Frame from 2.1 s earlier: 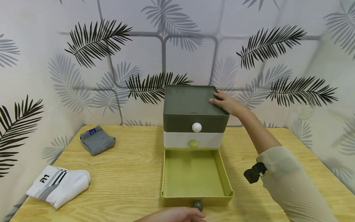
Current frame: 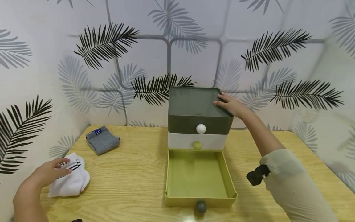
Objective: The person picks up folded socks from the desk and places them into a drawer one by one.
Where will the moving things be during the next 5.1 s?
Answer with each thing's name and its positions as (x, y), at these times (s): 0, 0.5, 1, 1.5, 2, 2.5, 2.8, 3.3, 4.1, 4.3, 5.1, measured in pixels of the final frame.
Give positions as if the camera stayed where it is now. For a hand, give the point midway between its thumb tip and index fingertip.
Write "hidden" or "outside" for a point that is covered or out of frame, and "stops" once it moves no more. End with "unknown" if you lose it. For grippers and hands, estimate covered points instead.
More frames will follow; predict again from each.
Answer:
white folded socks with black stripes: (70, 177) (71, 175) (75, 174) (80, 173) (86, 166) (102, 158) (111, 155) (140, 162) (181, 174) (189, 176) (207, 173)
left hand: (79, 159) (82, 160) (84, 163) (86, 163) (91, 156) (103, 150) (112, 147) (139, 150) (175, 160) (182, 162) (200, 161)

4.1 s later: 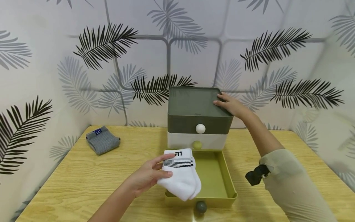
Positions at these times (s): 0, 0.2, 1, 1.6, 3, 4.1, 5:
white folded socks with black stripes: (181, 174) (189, 176) (207, 173) (209, 175) stops
left hand: (174, 160) (182, 162) (199, 161) (201, 164) (165, 141) (104, 137) (108, 139)

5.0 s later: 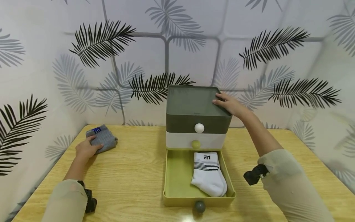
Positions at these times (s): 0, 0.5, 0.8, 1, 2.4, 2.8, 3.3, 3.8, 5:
gray folded socks with blue label: (102, 139) (105, 142) (105, 142) (105, 142) (128, 148) (137, 153) (152, 160) (173, 168) (187, 174)
left hand: (106, 138) (111, 140) (112, 140) (111, 139) (129, 143) (138, 148) (152, 154) (171, 159) (182, 168)

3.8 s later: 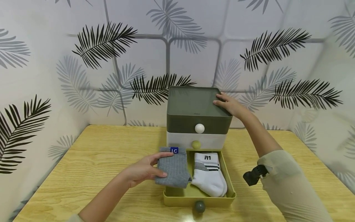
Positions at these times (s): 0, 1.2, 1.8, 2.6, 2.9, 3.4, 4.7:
gray folded socks with blue label: (174, 168) (187, 174) (185, 173) stops
left hand: (172, 159) (183, 169) (196, 179) (211, 211) (205, 199) (205, 197) unknown

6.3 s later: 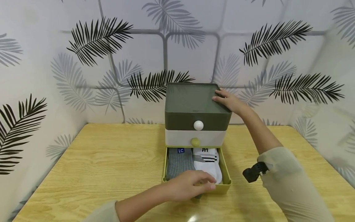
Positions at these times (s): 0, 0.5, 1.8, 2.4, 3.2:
yellow-green drawer with dark knob: (196, 171) (196, 171) (197, 167) (196, 160) (193, 152)
left hand: (211, 177) (203, 190) (202, 172) (201, 160) (199, 150)

